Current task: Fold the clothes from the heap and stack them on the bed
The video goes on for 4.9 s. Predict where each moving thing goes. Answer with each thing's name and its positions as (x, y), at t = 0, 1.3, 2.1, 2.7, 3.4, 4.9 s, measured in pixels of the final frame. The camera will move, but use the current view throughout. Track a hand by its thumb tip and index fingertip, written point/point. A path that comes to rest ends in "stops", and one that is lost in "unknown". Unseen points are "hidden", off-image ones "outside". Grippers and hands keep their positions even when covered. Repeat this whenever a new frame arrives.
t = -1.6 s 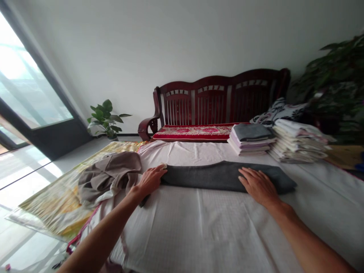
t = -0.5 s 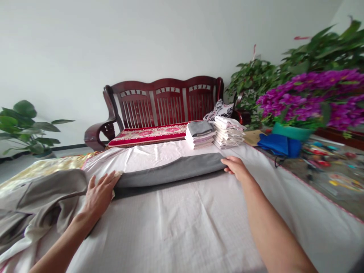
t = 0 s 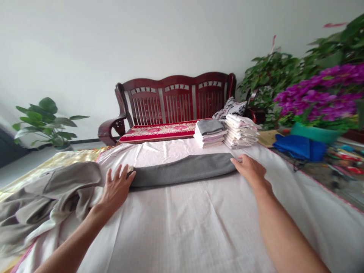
left hand: (125, 183)/(136, 173) (144, 184)/(149, 184) (162, 165)/(164, 164) (172, 160)/(172, 162) (179, 166)/(181, 162) (150, 177)/(148, 167)
right hand: (231, 159)/(236, 159) (198, 176)/(195, 179) (195, 179)/(195, 181) (194, 177)/(195, 180) (195, 178)/(195, 181) (227, 159)/(234, 155)

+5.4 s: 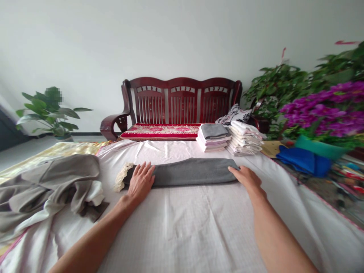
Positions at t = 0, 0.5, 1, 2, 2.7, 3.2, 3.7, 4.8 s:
dark grey trousers with lace cuffs: (183, 172) (181, 174) (180, 173) (184, 172) (174, 173) (165, 175) stops
left hand: (154, 175)/(155, 167) (206, 170)/(199, 159) (206, 176)/(205, 166) (186, 159)/(183, 155) (168, 172)/(163, 160) (179, 166)/(182, 157) (184, 175)/(184, 164) (189, 190)/(197, 177)

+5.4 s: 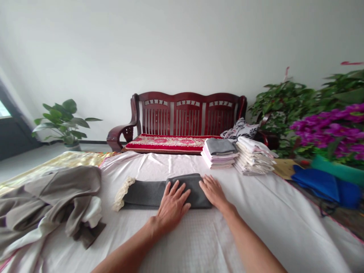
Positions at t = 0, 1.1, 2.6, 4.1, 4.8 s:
dark grey trousers with lace cuffs: (165, 193) (154, 187) (138, 189) (161, 193) (159, 191)
left hand: (189, 204)/(192, 192) (169, 192)/(173, 183) (137, 180)/(138, 174) (131, 207)/(147, 202) (156, 222)/(166, 211)
right hand: (201, 182)/(201, 179) (171, 176)/(169, 169) (137, 190)/(139, 178) (190, 200)/(177, 191) (169, 196)/(165, 189)

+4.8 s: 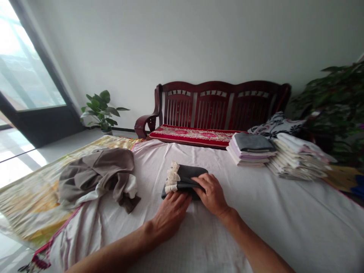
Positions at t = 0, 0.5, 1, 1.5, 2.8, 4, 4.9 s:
dark grey trousers with lace cuffs: (185, 179) (187, 182) (188, 183) (192, 180) (191, 178) (190, 179) (206, 180)
left hand: (183, 206)/(193, 198) (179, 183)/(179, 188) unknown
right hand: (195, 185)/(191, 178) (198, 191)/(191, 186) (204, 181)/(204, 175) (219, 185)/(209, 178) (207, 186)/(198, 181) (204, 188)/(204, 187) (217, 191)/(220, 165)

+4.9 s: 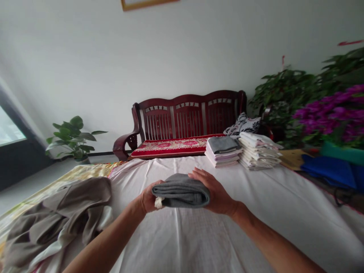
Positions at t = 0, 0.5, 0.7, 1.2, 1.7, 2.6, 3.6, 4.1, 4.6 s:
dark grey trousers with lace cuffs: (181, 191) (199, 181) (210, 146) (218, 141) (219, 138) hidden (221, 140) stops
left hand: (168, 185)/(169, 189) (176, 186)/(177, 187) (174, 189)/(173, 183) (177, 193)/(180, 189) (177, 193)/(181, 191) (178, 195)/(182, 195) stops
right hand: (194, 200)/(191, 174) (212, 182)/(206, 170) (219, 145)/(218, 137) (227, 145)/(218, 136) (225, 148)/(218, 140) unknown

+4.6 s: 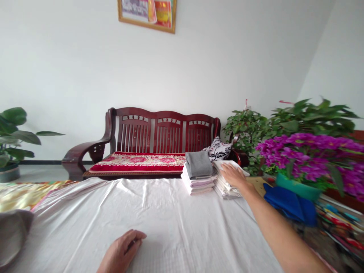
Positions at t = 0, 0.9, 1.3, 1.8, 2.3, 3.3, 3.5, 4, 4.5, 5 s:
taupe brown trousers: (13, 235) (13, 235) outside outside outside (84, 268) outside outside (145, 261) (137, 265)
left hand: (141, 239)/(146, 240) (120, 264)/(136, 246) outside/(8, 250) outside outside/(18, 179) (97, 206)/(95, 211) (112, 205)/(115, 205) (140, 224)/(146, 221) (64, 239)/(75, 224) outside/(34, 242)

